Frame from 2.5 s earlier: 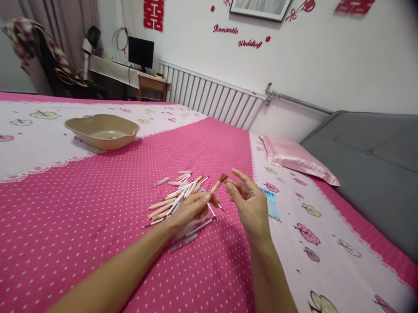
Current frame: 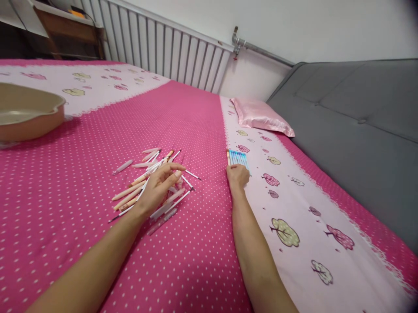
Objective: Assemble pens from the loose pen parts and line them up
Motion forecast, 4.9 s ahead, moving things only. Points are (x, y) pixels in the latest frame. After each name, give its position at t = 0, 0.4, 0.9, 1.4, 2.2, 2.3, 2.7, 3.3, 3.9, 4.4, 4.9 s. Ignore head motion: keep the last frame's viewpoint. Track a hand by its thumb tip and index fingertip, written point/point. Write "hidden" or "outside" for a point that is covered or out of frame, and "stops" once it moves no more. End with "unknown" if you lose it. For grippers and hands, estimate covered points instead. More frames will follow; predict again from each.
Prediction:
left hand: (183, 172)/(186, 170) (183, 173)/(187, 172) (182, 173)/(186, 173) (182, 173)/(185, 174) (183, 174)/(185, 174) (183, 174)/(185, 174) (183, 174)/(186, 175) (182, 174)/(185, 175) (182, 174)/(185, 175) (170, 167)/(173, 167) (124, 160)/(122, 158)
right hand: (231, 168)/(231, 167) (229, 166)/(233, 167) (232, 168)/(232, 169) (229, 167)/(233, 169) (230, 169)/(232, 171) (230, 169)/(231, 170) (230, 168)/(231, 169) (230, 168)/(231, 169) (230, 169)/(232, 170) (229, 164)/(230, 165) (185, 176)/(185, 174)

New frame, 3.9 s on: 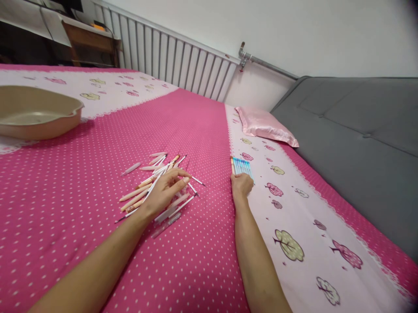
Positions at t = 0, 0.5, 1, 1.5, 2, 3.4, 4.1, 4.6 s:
white pen refill: (198, 181) (198, 181) (198, 181) (198, 181) (198, 181) (198, 181) (198, 181) (174, 179)
left hand: (189, 178)/(192, 180) (178, 171)/(180, 171) (135, 161)/(132, 159) (149, 177)/(147, 173) (150, 177)/(148, 177) (151, 178)/(155, 178) (156, 176)/(158, 176) (152, 169)/(155, 169)
right hand: (235, 176)/(236, 177) (233, 171)/(235, 172) (191, 181)/(190, 178) (183, 184)/(182, 179) (183, 184)/(182, 179) (184, 184)/(181, 179) (183, 184)/(181, 179) (184, 182)/(183, 176)

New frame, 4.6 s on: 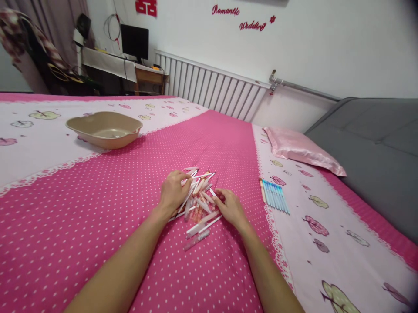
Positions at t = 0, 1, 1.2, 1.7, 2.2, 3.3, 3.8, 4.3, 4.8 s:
white pen refill: (213, 192) (208, 183) (206, 182) (206, 183) (206, 185) (218, 183) (218, 181) (218, 181) (229, 179)
peach pen barrel: hidden hidden hidden hidden hidden hidden hidden (178, 199) (186, 184)
left hand: (190, 179)/(191, 180) (193, 180)/(196, 180) (192, 178)/(194, 178) (194, 180)/(196, 181) (199, 182)/(202, 182) (176, 183)/(178, 180) (182, 192)/(180, 194) (176, 202)/(177, 206) (190, 188)/(189, 190)
right hand: (216, 196)/(214, 190) (222, 187)/(218, 187) (220, 188)/(215, 188) (221, 188)/(217, 189) (215, 191)/(210, 189) (224, 187)/(219, 185) (225, 187)/(220, 185) (224, 187)/(220, 185) (227, 183)/(224, 183)

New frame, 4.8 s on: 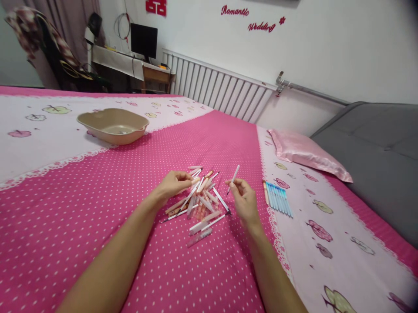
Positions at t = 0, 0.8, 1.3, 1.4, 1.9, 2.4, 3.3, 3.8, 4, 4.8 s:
white pen refill: (234, 177) (241, 176) (230, 180) (229, 180) (213, 182) (210, 174) (134, 183) (134, 193) (136, 193) (145, 192)
peach pen barrel: (190, 182) (210, 201) (209, 200) (209, 200) (205, 195) (202, 188) (135, 208) (130, 222) (132, 223) (137, 218)
left hand: (194, 185)/(193, 188) (213, 204)/(213, 205) (212, 203)/(214, 204) (212, 202)/(213, 203) (209, 195)/(213, 196) (206, 190)/(206, 188) (138, 204)/(139, 197) (130, 215)/(134, 208) (132, 215)/(135, 209) (141, 208)/(139, 207)
right hand: (231, 182)/(228, 182) (237, 184)/(263, 160) (227, 187)/(246, 162) (225, 188)/(242, 163) (218, 191)/(215, 177) (225, 186)/(231, 174) (214, 227)/(231, 214) (211, 226)/(230, 215) (211, 226)/(228, 214) (209, 226)/(225, 212)

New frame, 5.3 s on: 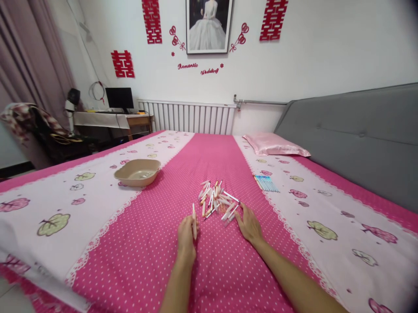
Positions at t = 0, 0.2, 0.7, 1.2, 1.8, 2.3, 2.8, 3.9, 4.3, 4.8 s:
white pen refill: (193, 207) (195, 208) (188, 206) (189, 207) (190, 207) (190, 208) (209, 210) hidden hidden hidden
peach pen barrel: (195, 226) (197, 227) (190, 226) (192, 227) (192, 228) (192, 228) (205, 219) (218, 222) stops
peach pen cap with brown top: hidden hidden hidden hidden (204, 200) (212, 193) (228, 202) (228, 207) stops
left hand: (195, 216)/(196, 218) (197, 217)/(197, 221) (191, 217)/(191, 222) (191, 216)/(192, 221) (191, 217)/(193, 220) (192, 217)/(194, 222) (208, 221)/(208, 222) (218, 225)/(219, 226) stops
right hand: (237, 211)/(241, 203) (238, 211)/(241, 204) (219, 204)/(217, 198) (205, 201)/(203, 204) (206, 204)/(202, 204) (208, 197)/(208, 194) (229, 201)/(230, 201) (228, 203)/(226, 204) (226, 207)/(224, 205) (223, 211)/(222, 206)

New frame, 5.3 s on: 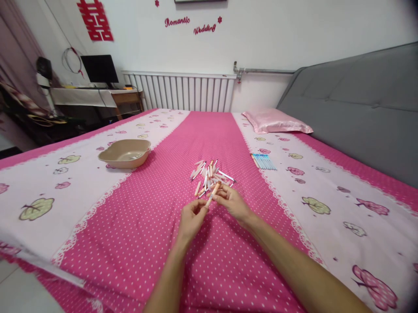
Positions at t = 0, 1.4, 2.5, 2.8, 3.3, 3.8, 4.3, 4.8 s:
peach pen barrel: (208, 203) (210, 213) (211, 213) (210, 213) (212, 214) stops
left hand: (210, 206)/(211, 207) (214, 207)/(215, 205) (213, 207)/(216, 206) (213, 206)/(216, 206) (214, 207)/(215, 205) (216, 210)/(210, 210) (212, 206)/(220, 212) (215, 207)/(216, 221)

